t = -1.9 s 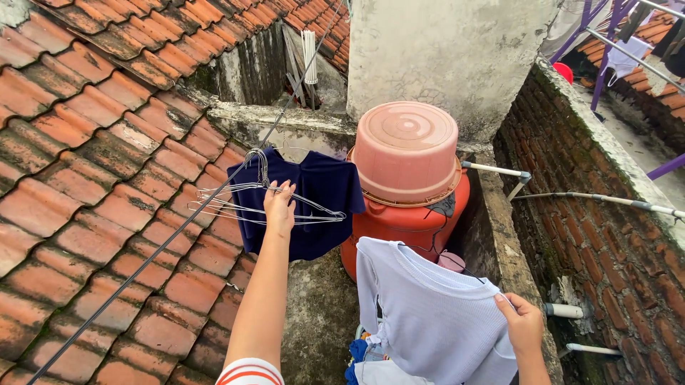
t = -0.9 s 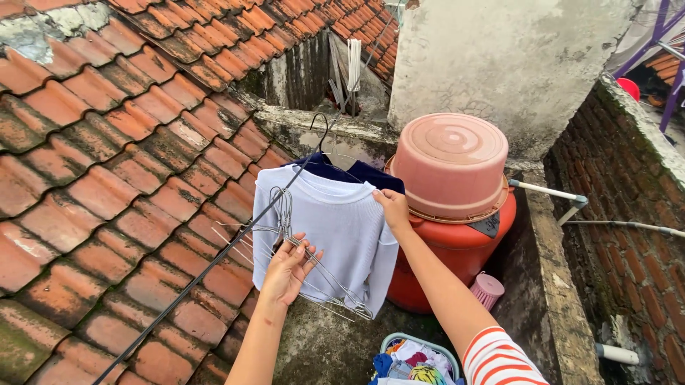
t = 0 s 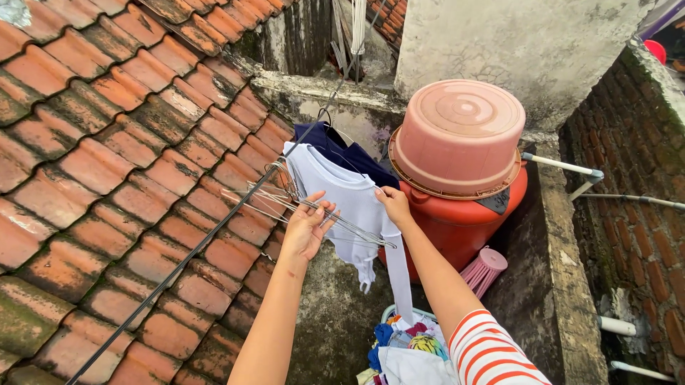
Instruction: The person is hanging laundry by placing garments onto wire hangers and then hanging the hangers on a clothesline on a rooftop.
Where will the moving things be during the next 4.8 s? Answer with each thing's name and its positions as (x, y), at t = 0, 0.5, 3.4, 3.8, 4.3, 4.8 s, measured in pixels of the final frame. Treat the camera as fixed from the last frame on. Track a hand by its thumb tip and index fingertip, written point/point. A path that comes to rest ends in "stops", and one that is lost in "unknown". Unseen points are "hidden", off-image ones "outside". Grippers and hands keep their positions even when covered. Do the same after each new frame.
bunch of wire hangers: (305, 214) (283, 213) (300, 218) stops
white hooded sweatshirt: (415, 367) (415, 367) (461, 369) (484, 357) (442, 353) (444, 346)
left hand: (323, 208)/(322, 194) (304, 228)/(301, 214) outside/(432, 383) (458, 362)/(456, 354) (442, 306)/(433, 291) (405, 305)/(390, 294)
right hand: (374, 190)/(374, 192) (409, 241)/(412, 225) (482, 374)/(488, 375) (526, 349)/(521, 348) outside/(474, 359) (448, 335)/(447, 322)

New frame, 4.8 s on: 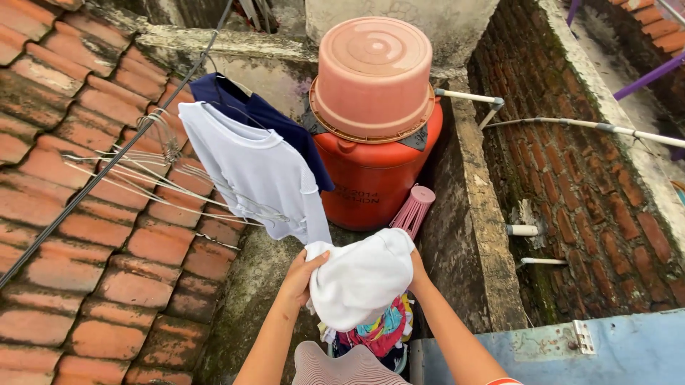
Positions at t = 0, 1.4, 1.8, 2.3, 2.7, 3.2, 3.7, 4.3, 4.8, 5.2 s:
white hooded sweatshirt: (362, 280) (370, 259) (373, 258) (338, 283) (289, 300) (222, 315) (214, 314) (230, 305) (271, 278) (305, 281)
single wire hanger: hidden hidden hidden hidden hidden hidden hidden (217, 170) (358, 245) (421, 279)
left hand: (329, 253)/(317, 246) (357, 238)/(355, 231) (327, 247)/(322, 232) (291, 285)/(286, 269) (235, 288)/(248, 277) (183, 293)/(194, 278) (171, 307)/(180, 294) (190, 296)/(227, 281) (254, 267)/(264, 257) (294, 257)/(302, 241)
right hand: (373, 271)/(372, 259) (407, 253)/(412, 238) (399, 254)/(393, 238) (372, 260)/(365, 247) (324, 269)/(319, 263) (219, 183)/(218, 173) (200, 163)/(206, 162) (207, 159)/(205, 147) (367, 227)/(354, 226) (441, 265)/(428, 272)

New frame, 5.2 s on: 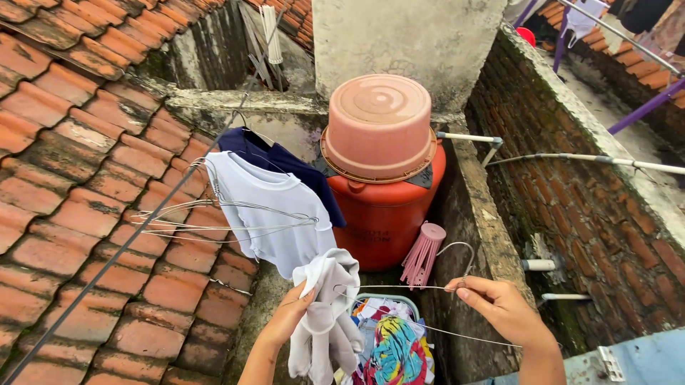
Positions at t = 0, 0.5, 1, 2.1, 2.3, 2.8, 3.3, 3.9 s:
white hooded sweatshirt: (326, 312) (390, 305) (366, 313) (385, 321) (377, 312) (354, 308) (362, 324) (370, 307)
single wire hanger: (441, 305) (415, 312) (416, 304) (420, 276) (413, 275) (382, 263) (370, 267) (373, 279)
left hand: (316, 288)/(322, 273) (380, 294)/(387, 278) (416, 330)/(427, 313) (402, 269)/(395, 274) (389, 265)/(382, 273) (357, 255)/(349, 266) (339, 263)/(334, 266) (347, 285)/(348, 281)
right hand: (460, 289)/(448, 297) (429, 303)/(420, 306) (440, 305)/(441, 316) (444, 282)/(439, 275) (412, 323)/(405, 308) (391, 310)/(380, 302) (406, 347)/(417, 328) (424, 280)/(432, 249)

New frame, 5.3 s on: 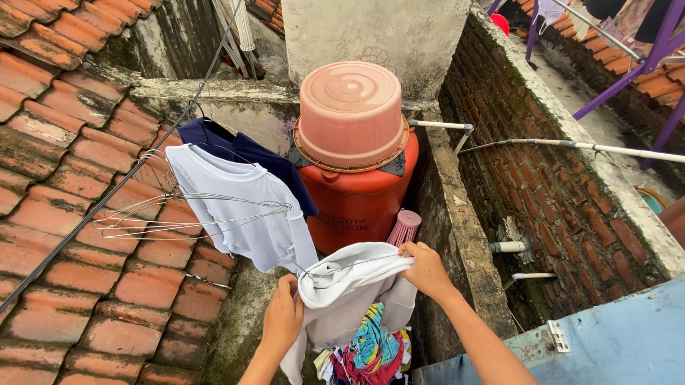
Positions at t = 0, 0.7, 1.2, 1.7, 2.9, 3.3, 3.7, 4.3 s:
white hooded sweatshirt: (353, 294) (367, 310) (352, 319) (350, 324) (342, 313) (342, 314) (326, 314) (347, 302)
single wire hanger: (337, 273) (345, 287) (347, 282) (340, 284) (328, 294) (326, 298) (326, 290) (338, 272)
left hand: (300, 295)/(298, 283) (343, 284)/(344, 260) (351, 276)/(361, 268) (345, 274)/(355, 259) (362, 294)/(365, 286) (343, 295)/(354, 294) (347, 288)/(350, 294) (292, 278)/(295, 269)
right hand: (400, 268)/(397, 256) (387, 269)/(380, 262) (361, 285)/(357, 253) (355, 288)/(361, 267) (370, 268)/(368, 266) (368, 268)/(367, 270) (374, 281)/(370, 275) (393, 280)/(395, 255)

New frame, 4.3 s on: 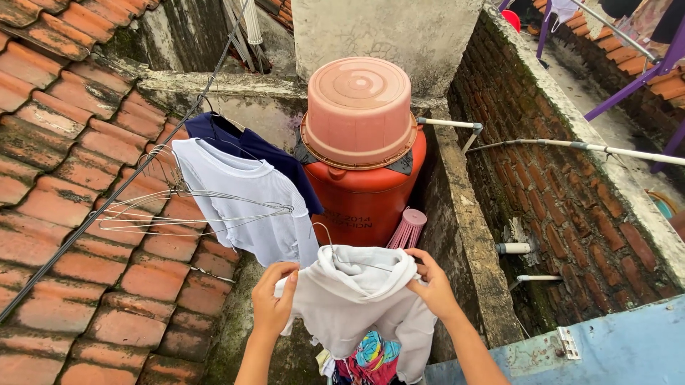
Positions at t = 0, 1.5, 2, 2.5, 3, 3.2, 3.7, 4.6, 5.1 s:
bunch of wire hangers: (184, 210) (184, 210) (184, 210) (184, 210) (184, 210) (184, 210) (184, 210) (174, 253) (143, 309)
white hooded sweatshirt: (353, 299) (346, 290) (347, 290) (348, 283) (385, 284) (403, 277) (421, 261) (396, 269) (289, 256)
single wire hanger: (345, 269) (340, 251) (351, 252) (364, 250) (404, 241) (429, 235) (450, 231) (403, 232) (282, 196)
left hand: (299, 274)/(302, 265) (281, 263)/(291, 259) (267, 263)/(277, 255) (269, 279)/(266, 280) (261, 316)/(259, 323) (252, 317)/(254, 323) (273, 296)/(268, 300) (187, 221)/(178, 215) (163, 283)/(140, 280)
right hand: (400, 278)/(403, 254) (414, 252)/(406, 255) (404, 243)/(405, 254) (423, 240)/(423, 250) (466, 237)/(467, 236) (496, 238)/(498, 239) (513, 247)/(515, 263) (461, 260)/(456, 253) (338, 207)/(332, 201)

